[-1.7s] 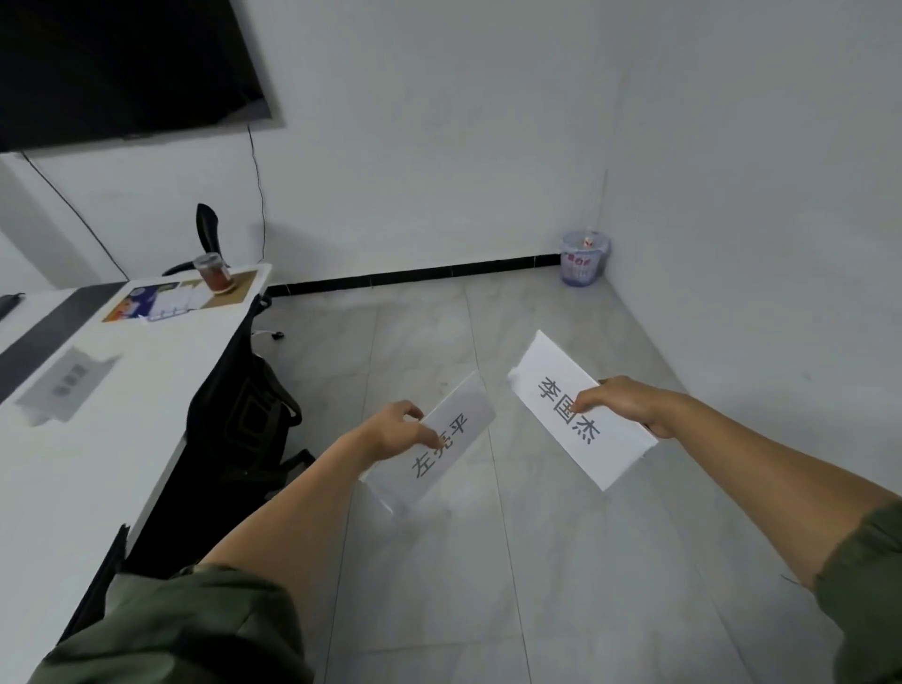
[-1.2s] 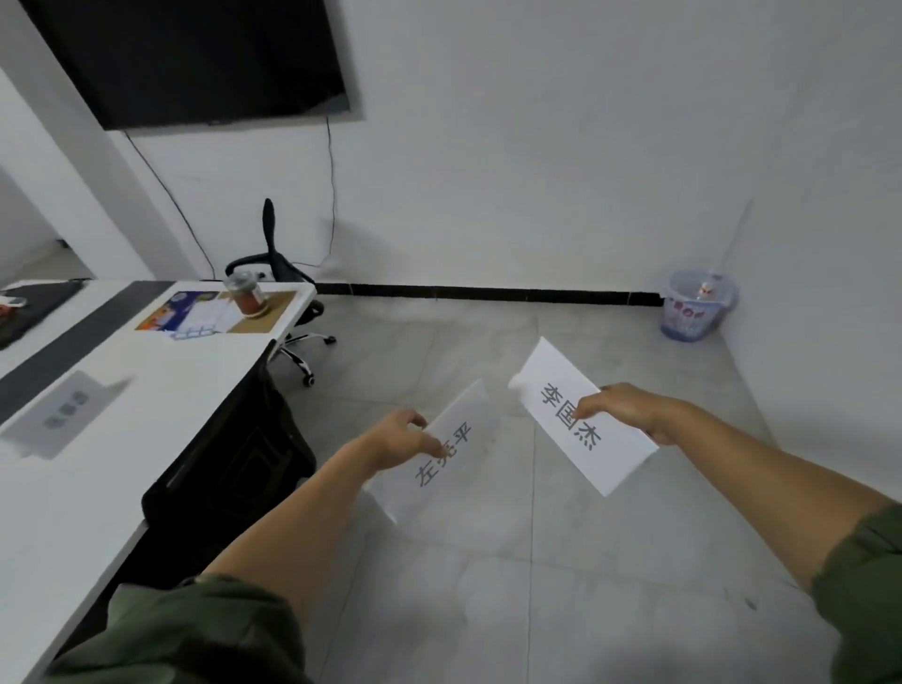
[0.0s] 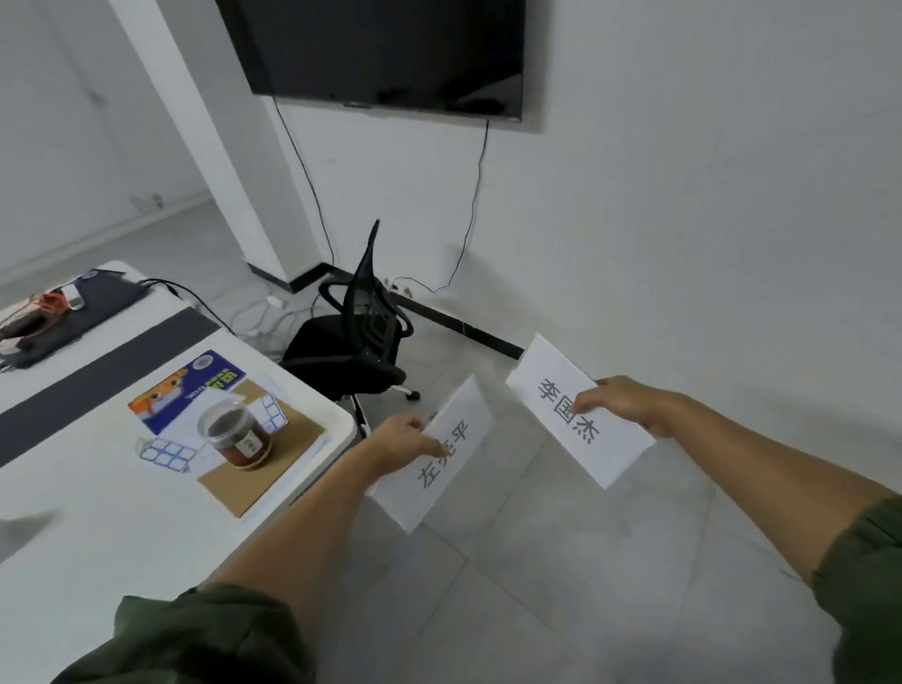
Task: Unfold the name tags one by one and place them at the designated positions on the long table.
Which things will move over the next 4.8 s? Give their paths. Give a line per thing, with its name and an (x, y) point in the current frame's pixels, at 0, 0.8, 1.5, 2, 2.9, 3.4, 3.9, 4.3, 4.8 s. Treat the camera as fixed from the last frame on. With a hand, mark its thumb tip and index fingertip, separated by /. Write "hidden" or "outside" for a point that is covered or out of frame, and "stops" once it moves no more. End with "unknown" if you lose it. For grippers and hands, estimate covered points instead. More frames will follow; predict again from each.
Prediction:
white name tag 左亮平: (434, 454) (302, 316) (225, 311) (150, 331) (51, 367) (35, 373) (37, 367) (21, 367) (20, 369)
white name tag 李国杰: (578, 410) (362, 262) (243, 271) (155, 290) (15, 365) outside outside stops
left hand: (446, 454)/(428, 440) (308, 319)/(292, 328) (224, 327)/(219, 340) (155, 347)/(141, 362) (83, 376)/(69, 403) (65, 385)/(49, 409) (73, 383)/(46, 406) (43, 391)/(16, 404) (39, 393)/(13, 405)
right hand: (573, 414)/(573, 413) (361, 271)/(364, 275) (242, 282)/(244, 289) (150, 299)/(160, 304) (12, 373)/(27, 375) outside/(17, 367) (104, 361)/(96, 359) stops

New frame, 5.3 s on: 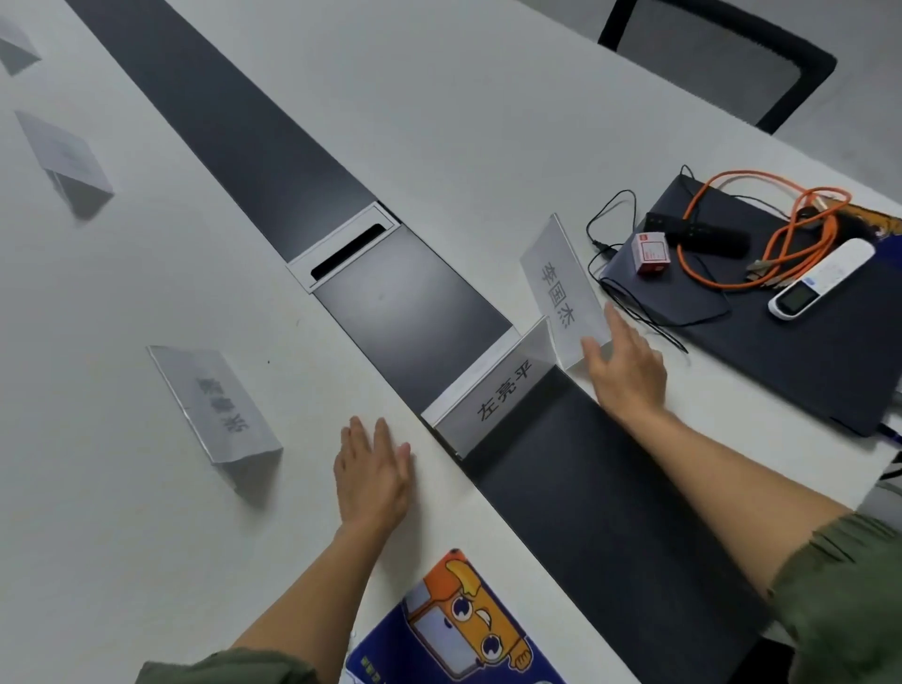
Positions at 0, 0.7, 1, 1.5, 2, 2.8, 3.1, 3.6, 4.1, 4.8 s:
white name tag 李国杰: (564, 292) (536, 237) (529, 208) (529, 208) hidden hidden hidden hidden hidden hidden
left hand: (398, 440)/(374, 417) (409, 458)/(376, 421) (338, 501)/(338, 474) outside unknown
right hand: (588, 339)/(611, 305) (548, 265)/(565, 248) (488, 271)/(491, 248) outside unknown

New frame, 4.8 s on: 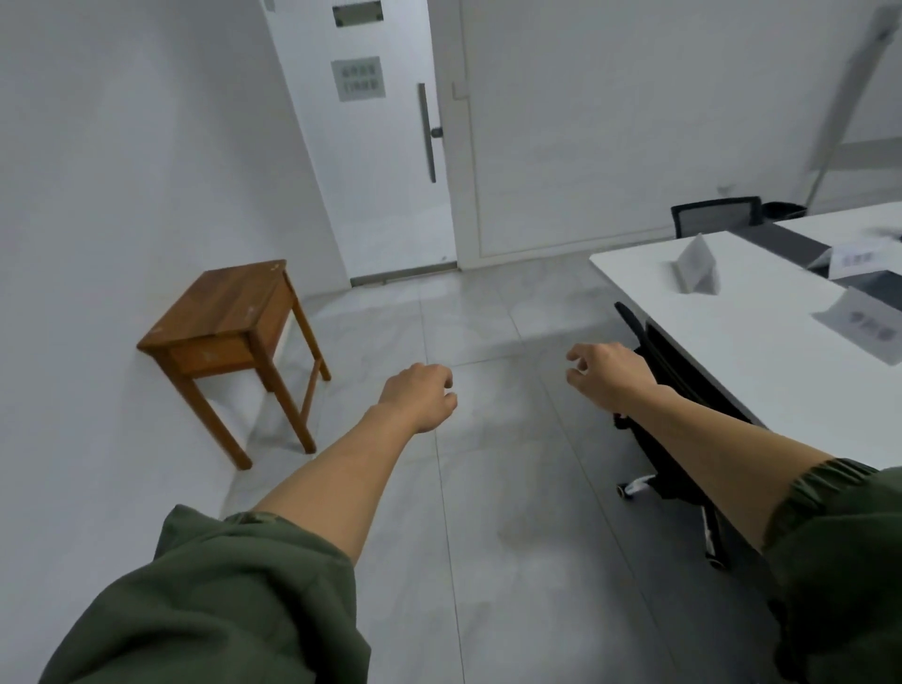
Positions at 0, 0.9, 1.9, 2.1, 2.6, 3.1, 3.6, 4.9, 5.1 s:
white name tag 左铉封: (696, 265) (696, 265) (696, 265) (695, 267) (696, 278) (741, 271) (736, 288) (608, 182) (592, 174)
white name tag 左铉封: hidden hidden hidden hidden hidden (691, 257) (691, 270) (551, 170) (538, 164)
left hand: (452, 391)/(446, 381) (506, 237)/(506, 240) (630, 231)/(633, 236) (649, 227)/(652, 231) (671, 229)/(673, 234) (688, 246)/(712, 246) (681, 260)/(707, 270) (551, 165)/(554, 171) (537, 158)/(539, 167)
right hand: (568, 367)/(570, 354) (576, 241)/(582, 238) (694, 238)/(712, 241) (693, 246)/(717, 255) (693, 256)/(711, 268) (738, 252)/(739, 261) (737, 263)/(733, 281) (601, 172)/(605, 176) (586, 164)/(589, 168)

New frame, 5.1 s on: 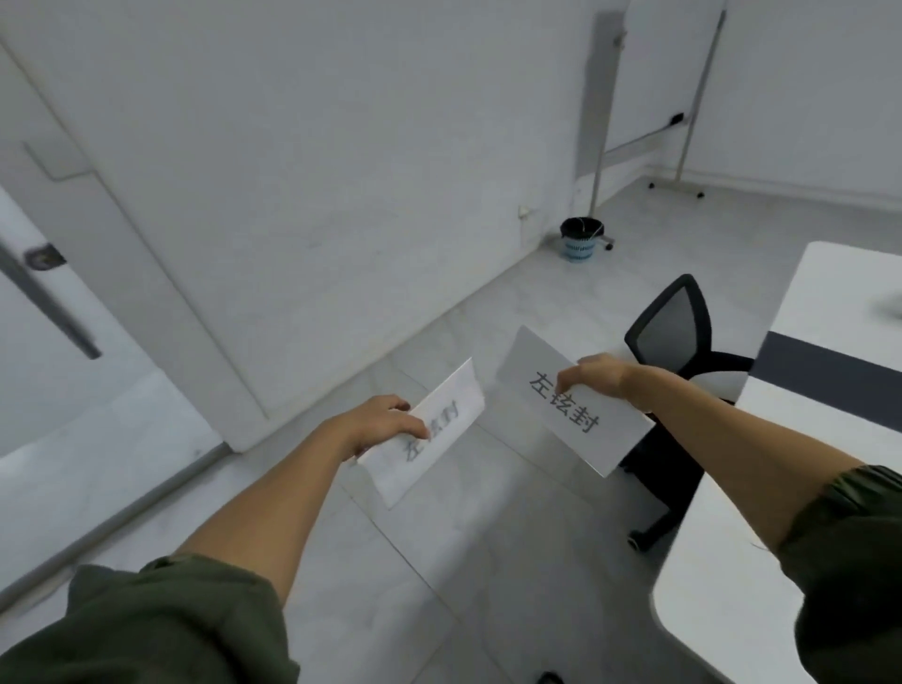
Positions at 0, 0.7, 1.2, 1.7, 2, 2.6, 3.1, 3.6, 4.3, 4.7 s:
white name tag 左铉封: (572, 402) (499, 258) (543, 210) (616, 185) (647, 168) (742, 153) (862, 144) outside outside outside
white name tag 左铉封: (424, 430) (410, 273) (474, 209) (553, 179) (587, 165) (691, 132) (805, 117) outside outside outside
left hand: (429, 435)/(418, 416) (414, 264)/(408, 262) (476, 199)/(473, 202) (556, 171)/(554, 176) (590, 156)/(588, 162) (694, 125)/(695, 136) (808, 113)/(810, 121) outside outside outside
right hand: (558, 392)/(564, 392) (488, 250)/(493, 252) (536, 200)/(540, 204) (611, 176)/(614, 182) (642, 160)/(645, 165) (740, 145)/(741, 149) (862, 135)/(863, 140) outside outside outside

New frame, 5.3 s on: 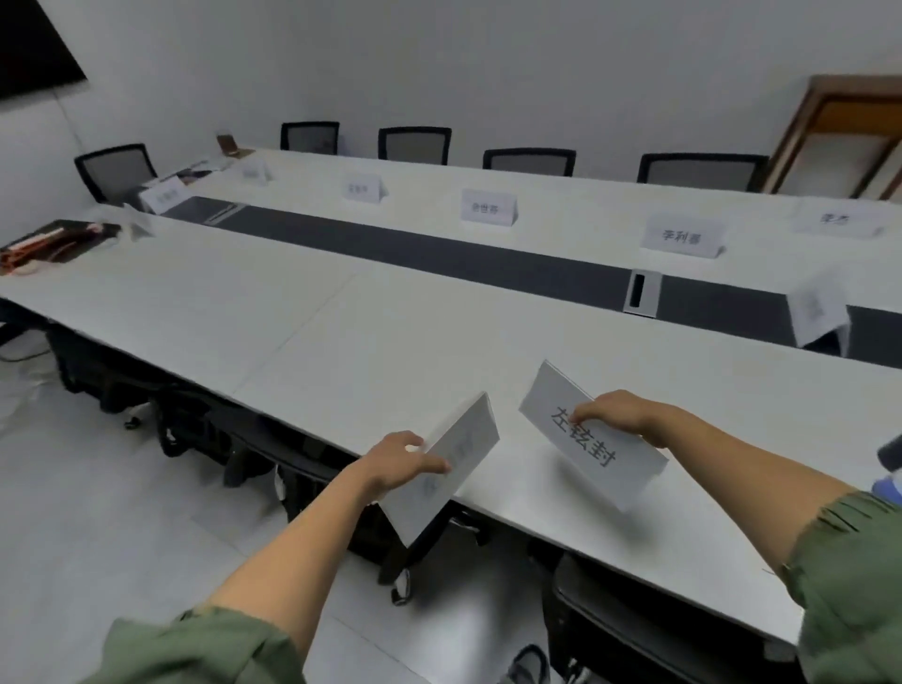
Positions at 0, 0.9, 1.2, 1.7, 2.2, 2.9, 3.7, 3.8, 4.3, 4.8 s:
white name tag 左铉封: (591, 434) (684, 444) (683, 435) (681, 431) (689, 412) stops
white name tag 左铉封: (440, 467) (530, 371) (532, 355) (531, 351) (525, 353) (486, 347) (434, 325) (428, 321) stops
left hand: (452, 465)/(427, 444) (535, 372)/(521, 364) (530, 361)/(524, 349) (525, 354)/(515, 343) (424, 355)/(419, 354) (342, 355)/(336, 354) (348, 353)/(345, 345) (348, 352)/(345, 345) (349, 356)/(347, 346) (348, 353)/(347, 353)
right hand: (569, 419)/(581, 428) (658, 391)/(678, 410) (660, 388)/(675, 401) (663, 383)/(692, 385) (557, 356)/(569, 344) (472, 345)/(474, 336) (428, 313)/(447, 308) (423, 309)/(441, 305) (417, 307)/(436, 304) (459, 354)/(476, 356)

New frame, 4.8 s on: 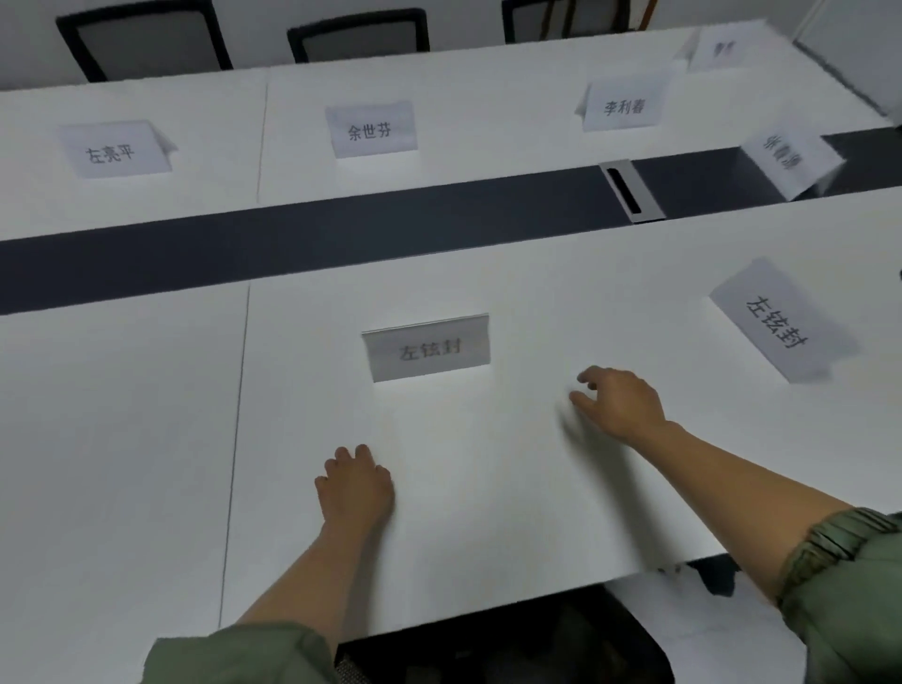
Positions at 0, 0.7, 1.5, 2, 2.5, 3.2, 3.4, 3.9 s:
white name tag 左铉封: (778, 320) (778, 320) (771, 322) (769, 322) (814, 312) (862, 302) outside outside
left hand: (373, 469)/(361, 465) (768, 463)/(741, 448) (860, 332)/(802, 327) (836, 310)/(780, 288) (825, 312)/(829, 283) (858, 307)/(845, 275) (885, 313)/(864, 292) outside
right hand: (574, 392)/(582, 377) outside outside (883, 340)/(875, 315) (889, 339)/(874, 317) (881, 342)/(871, 318) (884, 343)/(871, 317) outside

